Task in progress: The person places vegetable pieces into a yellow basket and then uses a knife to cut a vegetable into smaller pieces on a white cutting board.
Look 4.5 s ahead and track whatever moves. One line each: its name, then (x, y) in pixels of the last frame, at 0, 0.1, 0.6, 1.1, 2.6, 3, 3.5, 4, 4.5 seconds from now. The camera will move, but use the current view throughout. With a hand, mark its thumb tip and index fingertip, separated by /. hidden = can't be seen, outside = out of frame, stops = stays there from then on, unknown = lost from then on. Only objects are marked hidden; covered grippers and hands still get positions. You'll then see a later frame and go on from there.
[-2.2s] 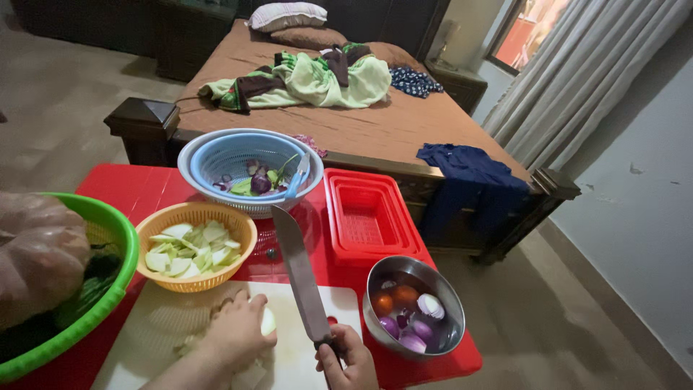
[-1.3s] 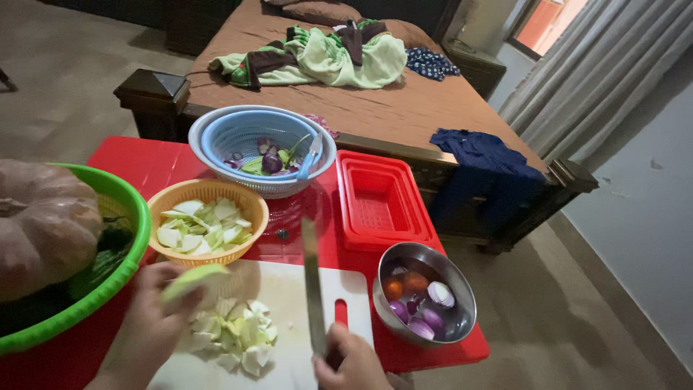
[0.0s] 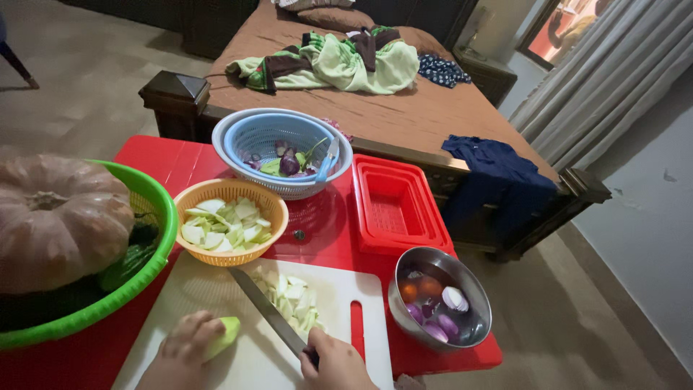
large kitchen knife with black handle: (273, 317) (269, 315) (264, 316) (258, 321) (244, 339) (236, 329) (270, 301) (291, 286) (261, 310)
peeled pale green gourd chunk: (220, 337) (225, 340) (230, 337) hidden (227, 342) (230, 342) (236, 344) (233, 343) (230, 342)
left hand: (212, 360)/(219, 326) (226, 369)/(231, 330) (207, 354)/(229, 322) (256, 365)/(261, 329) (212, 359)/(207, 295) (228, 353)/(227, 291) (231, 321)/(221, 289) (273, 339)/(289, 317) (246, 353)/(237, 325)
right hand: (305, 357)/(316, 350) (300, 359)/(312, 351) (294, 367)/(308, 359) (289, 371)/(303, 360) (273, 374)/(279, 353) (276, 356)/(278, 345) (306, 352)/(317, 339) (318, 340)/(333, 330) (292, 364)/(303, 347)

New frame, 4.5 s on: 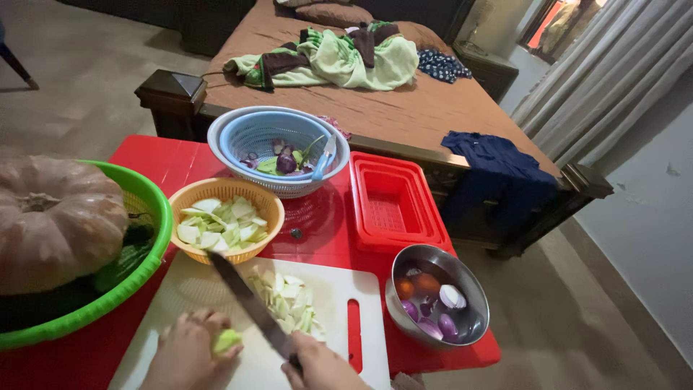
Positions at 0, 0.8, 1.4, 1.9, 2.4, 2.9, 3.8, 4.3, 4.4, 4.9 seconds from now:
large kitchen knife with black handle: (256, 310) (234, 321) (219, 316) (220, 314) (216, 315) (211, 314) (217, 325) (214, 321) (216, 327) (211, 323)
peeled pale green gourd chunk: (225, 342) (218, 339) (205, 340) (208, 340) (205, 347) (205, 346) (205, 346) (204, 349) stops
left hand: (241, 353)/(232, 325) (225, 352)/(223, 316) (215, 347)/(216, 330) (217, 339)/(215, 328) (215, 342)/(215, 330) (212, 340)/(208, 335) (212, 340)/(208, 332) (211, 341)/(204, 336) stops
right hand: (286, 364)/(298, 346) (277, 367)/(276, 354) (254, 374)/(262, 354) (253, 361)/(264, 342) (240, 356)/(250, 337) (245, 367)/(250, 344) (248, 372)/(261, 349) (241, 367)/(254, 343) (243, 380)/(256, 351) (235, 368)/(249, 343)

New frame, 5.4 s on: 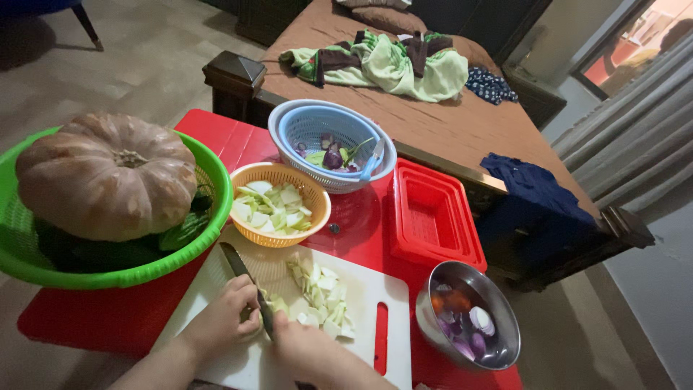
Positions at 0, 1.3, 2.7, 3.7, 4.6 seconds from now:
large kitchen knife with black handle: (258, 298) (251, 301) (250, 309) (245, 310) (262, 310)
peeled pale green gourd chunk: (250, 321) (245, 329) (242, 331) (237, 334) (235, 328)
left hand: (256, 317)/(250, 309) (246, 323)/(245, 313) (241, 323)/(239, 316) (238, 325)/(232, 318) (243, 336)/(247, 317)
right hand: (280, 351)/(287, 331) (271, 344)/(279, 325) (267, 364)/(281, 342) (266, 368)/(281, 350) (285, 356)/(294, 339)

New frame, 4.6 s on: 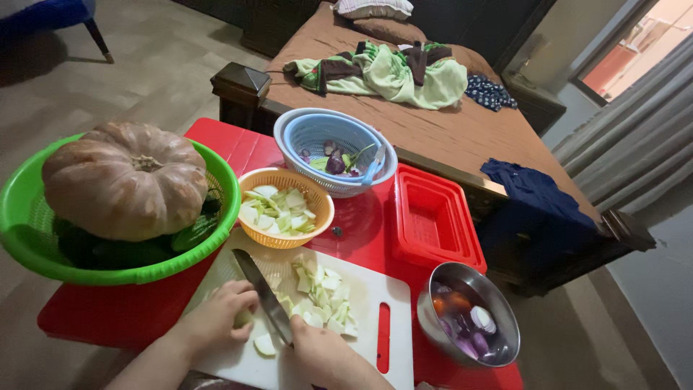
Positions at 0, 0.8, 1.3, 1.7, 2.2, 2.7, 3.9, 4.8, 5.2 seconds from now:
large kitchen knife with black handle: (269, 303) (289, 300) (292, 295) (290, 296) (286, 290) (275, 286) stops
peeled pale green gourd chunk: (243, 320) (252, 324) (262, 307) (269, 303) (271, 306) (271, 308) (264, 308) stops
left hand: (250, 327)/(254, 309) (259, 331)/(260, 315) (256, 335)/(269, 327) (272, 317)/(266, 287) (266, 319)/(276, 296) (265, 318)/(275, 300) (267, 314)/(270, 301) stops
right hand: (291, 347)/(299, 332) (316, 352)/(319, 332) (313, 348)/(320, 329) (314, 350)/(317, 330) (310, 340)/(319, 328) (297, 335)/(300, 318) (295, 351)/(300, 324) (295, 343)/(305, 325) (291, 331)/(295, 317)

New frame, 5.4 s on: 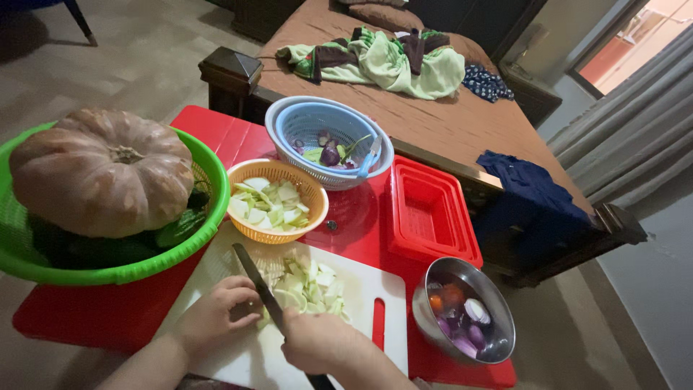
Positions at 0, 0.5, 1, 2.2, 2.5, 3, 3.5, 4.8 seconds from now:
large kitchen knife with black handle: (267, 299) (262, 294) (258, 291) (259, 298) (258, 294) (250, 291) (260, 296) (258, 309)
left hand: (258, 320)/(259, 305) (257, 321)/(259, 309) (250, 317)/(258, 307) (248, 317)/(255, 310) (247, 316)/(255, 310) (249, 313)/(255, 308) (247, 312)/(250, 311) (259, 367)/(240, 272)
right hand: (289, 346)/(298, 326) (278, 336)/(289, 316) (280, 344)/(287, 327) (279, 356)/(291, 336) (284, 334)/(287, 319) (273, 347)/(279, 330) (280, 345)/(291, 325) (281, 361)/(295, 340)

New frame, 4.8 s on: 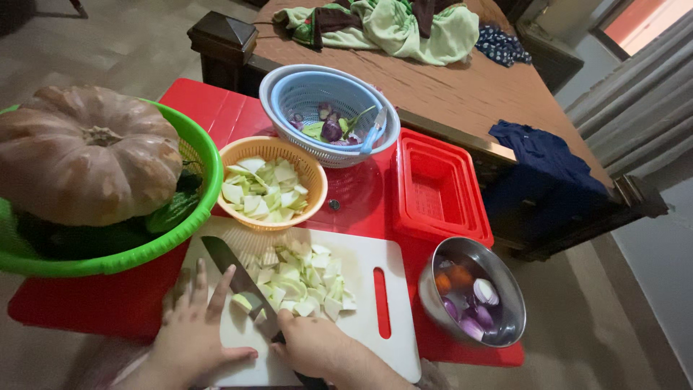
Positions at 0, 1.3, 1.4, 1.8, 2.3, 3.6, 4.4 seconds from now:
large kitchen knife with black handle: (251, 298) (240, 300) (233, 299) (233, 302) (231, 305) (224, 313) (240, 318)
peeled pale green gourd chunk: (245, 305) (209, 314) (208, 314) (223, 319) (224, 324) hidden hidden
pile of chopped gourd slices: (300, 281) (300, 281) (300, 281) (300, 281) (300, 281) (300, 281) (278, 309)
left hand: (254, 356)/(231, 261) (215, 326)/(220, 292) (213, 333)/(216, 304) (225, 322)/(217, 313) (228, 330)/(225, 313) (228, 335)/(224, 329) (295, 358)/(300, 311)
right hand: (275, 350)/(291, 328) (277, 357)/(285, 335) (274, 354)/(280, 332) (289, 374)/(284, 352) (265, 363)/(277, 343) (280, 370)/(271, 339) (316, 350)/(309, 325)

